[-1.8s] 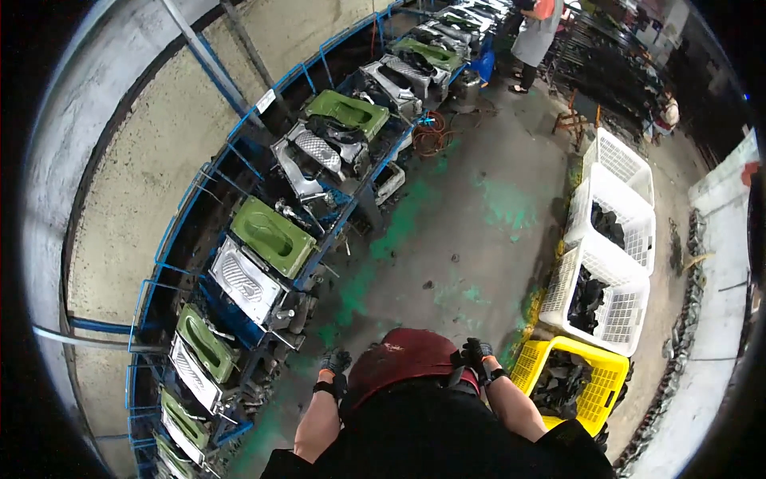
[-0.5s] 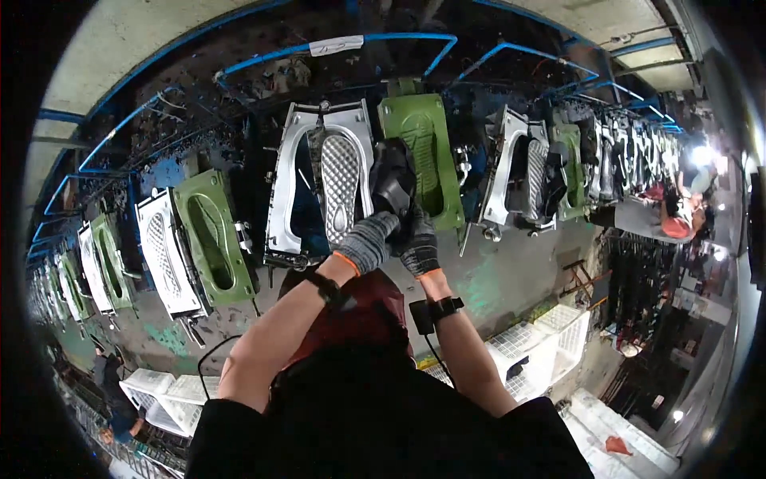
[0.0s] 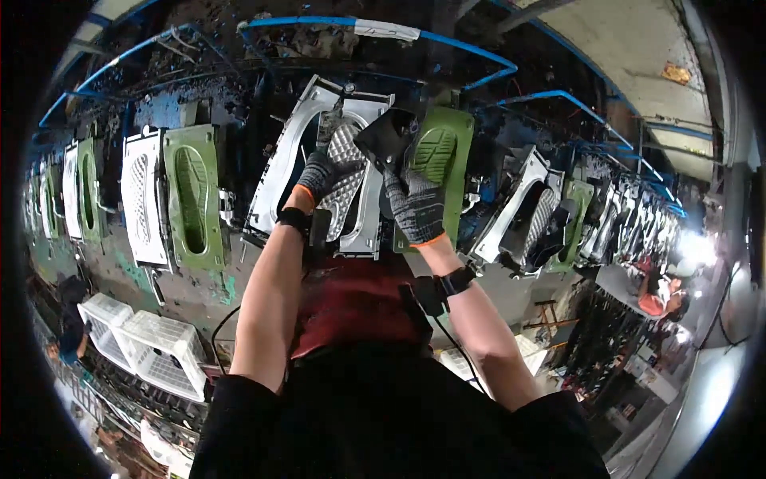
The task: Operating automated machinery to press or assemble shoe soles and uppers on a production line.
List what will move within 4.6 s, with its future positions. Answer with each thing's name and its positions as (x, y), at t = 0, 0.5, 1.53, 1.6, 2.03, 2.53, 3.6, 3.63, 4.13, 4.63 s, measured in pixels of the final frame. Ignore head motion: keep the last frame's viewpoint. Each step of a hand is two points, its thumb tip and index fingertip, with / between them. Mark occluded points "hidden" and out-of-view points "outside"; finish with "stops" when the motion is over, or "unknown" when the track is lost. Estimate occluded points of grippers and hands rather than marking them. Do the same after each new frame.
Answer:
black shoe upper: (387, 138) (317, 203) (337, 173) (340, 168) (330, 178) (342, 170) stops
silver hinged mold frame: (317, 170) (317, 170) (317, 170) (317, 170) (306, 175) (338, 181) (337, 172) (337, 172) (353, 178) (336, 180)
quilted metal shoe last: (343, 174) (320, 264) hidden hidden hidden hidden hidden hidden hidden hidden
left hand: (332, 158)/(335, 146) (305, 214)/(308, 202) (323, 182)/(314, 166) (322, 194)/(318, 176) (276, 264)/(234, 210) (324, 198)/(311, 177) (370, 163)/(355, 124) (370, 164)/(355, 125) (326, 109)/(305, 95) (260, 179)/(254, 177)
right hand: (380, 174)/(391, 178) (314, 250)/(312, 242) (351, 194)/(353, 186) (326, 179)/(322, 168) (315, 176)/(306, 161) (333, 212)/(346, 163) (321, 290)/(339, 234) (320, 290)/(337, 235) (361, 281)/(347, 259) (367, 291)/(365, 268)

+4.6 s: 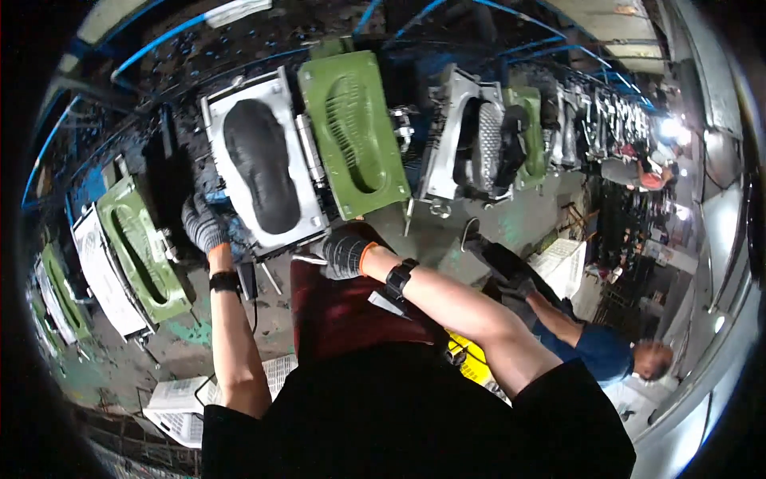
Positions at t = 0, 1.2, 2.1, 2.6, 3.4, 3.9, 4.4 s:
black shoe upper: (512, 146) (523, 102) (488, 146) stops
silver hinged mold frame: (462, 137) (462, 137) (462, 137) (462, 137) (494, 144) (477, 147) (477, 147)
quilted metal shoe last: (488, 144) (476, 154) hidden hidden hidden hidden hidden
left hand: (198, 195)/(194, 196) (467, 152)/(463, 139) (469, 127)/(461, 122) (468, 164)/(461, 151) (489, 188)/(467, 169) (501, 141)/(495, 111) (423, 102)/(426, 108)
right hand: (336, 270)/(329, 246) (518, 123)/(517, 126) (489, 142)/(491, 139) (484, 144)/(480, 140) (487, 169)/(484, 144) (484, 246)/(484, 213) (495, 234)/(480, 220)

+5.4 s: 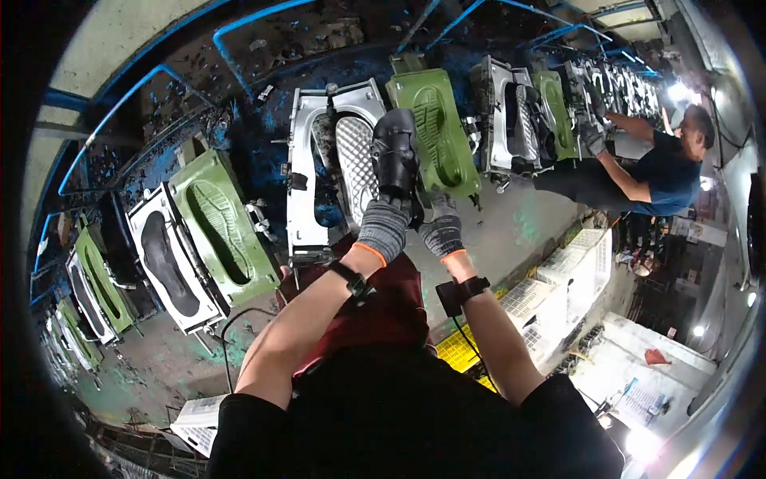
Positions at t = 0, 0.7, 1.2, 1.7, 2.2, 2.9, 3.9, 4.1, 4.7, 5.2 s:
black shoe upper: (396, 158) (356, 101) (351, 197) (369, 162) (373, 161) (385, 157) stops
black shoe upper: (541, 126) (541, 126) (541, 126) (541, 126) (541, 126) (541, 126) (541, 126) (541, 126) (545, 131) (559, 85)
silver hinged mold frame: (335, 168) (335, 168) (335, 168) (335, 168) (347, 165) (372, 163) (383, 158) (384, 154) (399, 153) (399, 153)
quilted metal shoe last: (357, 165) (365, 180) hidden hidden hidden hidden hidden hidden hidden hidden
left hand: (406, 226)/(400, 211) (358, 172)/(347, 161) (327, 189)/(333, 191) (349, 157)/(338, 153) (330, 243)/(280, 205) (380, 149)/(360, 129) (271, 173)/(303, 175) (308, 182)/(316, 188) (559, 177)/(556, 163) (528, 124)/(512, 108)
right hand: (425, 212)/(435, 190) (363, 137)/(363, 136) (359, 189)/(373, 183) (386, 171)/(392, 168) (348, 165)/(340, 162) (386, 263)/(387, 207) (417, 253)/(390, 240) (430, 248)/(405, 240) (548, 166)/(547, 158) (546, 98)/(548, 106)

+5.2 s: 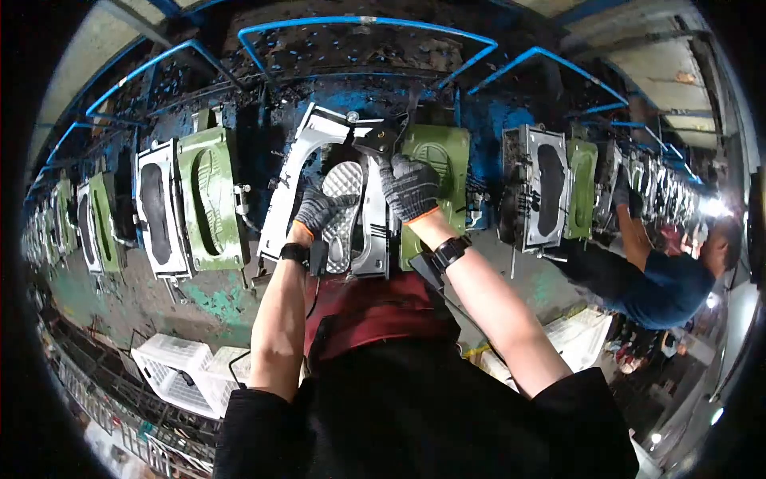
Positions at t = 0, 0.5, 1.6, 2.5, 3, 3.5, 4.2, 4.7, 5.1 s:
black shoe upper: (385, 139) (319, 217) (369, 197) (370, 220) (370, 220) (370, 220) (370, 220) (370, 220) hidden
silver hinged mold frame: (329, 192) (329, 192) (329, 193) (345, 196) (347, 202) (356, 196) (538, 184) (538, 184) hidden
left hand: (355, 198)/(342, 169) (316, 210)/(312, 206) (313, 252)/(279, 214) (378, 197)/(360, 163) (348, 153)/(334, 141) (316, 211)/(313, 212) (446, 220)/(439, 211) (569, 300)/(566, 297) (607, 317)/(603, 317)
right hand: (377, 161)/(392, 173) (330, 229)/(348, 226) (318, 197)/(318, 192) (340, 303)/(350, 262) (368, 296)/(363, 288) (383, 291)/(375, 281) (500, 359)/(497, 359) (529, 367)/(528, 364) (611, 329)/(613, 327)

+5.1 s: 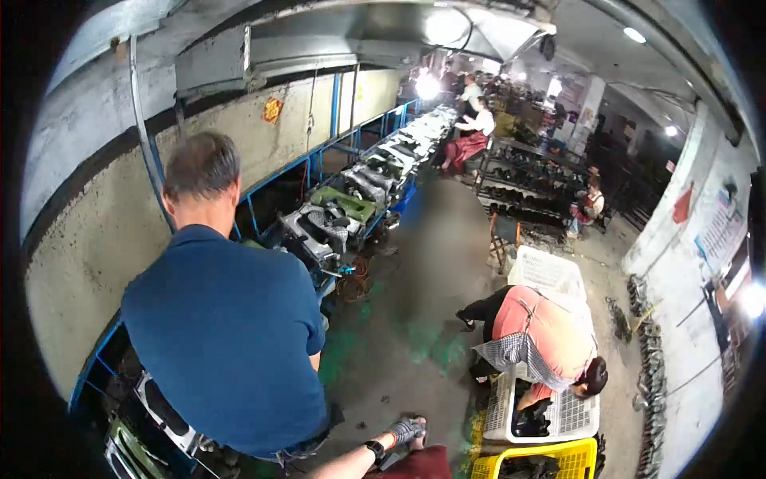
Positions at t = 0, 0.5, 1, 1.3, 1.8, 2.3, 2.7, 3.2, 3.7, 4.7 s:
black shoe upper: hidden (376, 172) (376, 172) (369, 169) (360, 162) (359, 188) (373, 190) (365, 179) (360, 181) (365, 168)
quilted metal shoe last: hidden (364, 174) (364, 174) (364, 174) (365, 180) (385, 197) hidden hidden hidden hidden
left hand: (422, 427)/(426, 427) (391, 310)/(391, 311) (399, 192)/(395, 190) (386, 172)/(386, 170) (354, 167)/(349, 174) (370, 188)/(364, 191) (367, 185)/(360, 189) (352, 178)/(348, 181) (377, 185)/(370, 186) (365, 164)/(354, 161)
right hand: (460, 413)/(461, 405) (442, 311)/(445, 317) (428, 227)/(429, 230) (399, 181)/(401, 178) (371, 156)/(375, 157) (369, 189)/(367, 192) (381, 193)/(380, 197) (369, 173)/(371, 174) (364, 184)/(361, 186) (394, 182)/(383, 178)

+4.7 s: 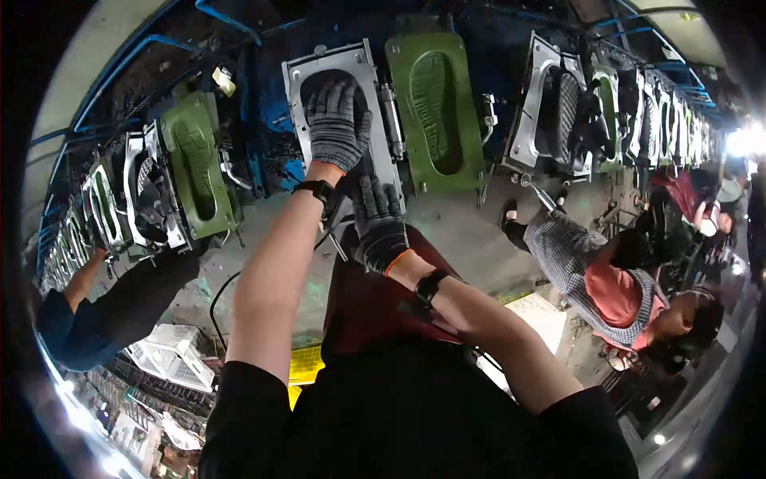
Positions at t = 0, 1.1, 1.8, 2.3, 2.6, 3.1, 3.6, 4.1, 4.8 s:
black shoe upper: (589, 126) (589, 126) (597, 112) (559, 104) (534, 148) (542, 117) (530, 114) (551, 114) (529, 117)
silver hinged mold frame: (342, 132) (346, 126) (418, 104) stops
silver hinged mold frame: (545, 108) (545, 108) (545, 108) (545, 108) (545, 108) (545, 108) (545, 108) (570, 115) (550, 116)
quilted metal shoe last: (566, 117) (566, 117) (578, 102) (543, 171) hidden hidden hidden hidden hidden
left hand: (369, 107)/(350, 76) (298, 167)/(288, 161) (586, 105)/(583, 97) (541, 169)/(535, 150) (526, 135)/(511, 129) (534, 88)/(524, 88) (540, 154)/(524, 130) (562, 173)/(535, 147) (582, 120)/(576, 82)
right hand: (356, 230)/(363, 184) (404, 243)/(394, 222) (595, 145)/(595, 147) (556, 119)/(557, 119) (548, 151)/(544, 144) (566, 118)/(566, 116) (541, 126)/(529, 118) (563, 140)/(559, 109) (552, 218)/(551, 189)

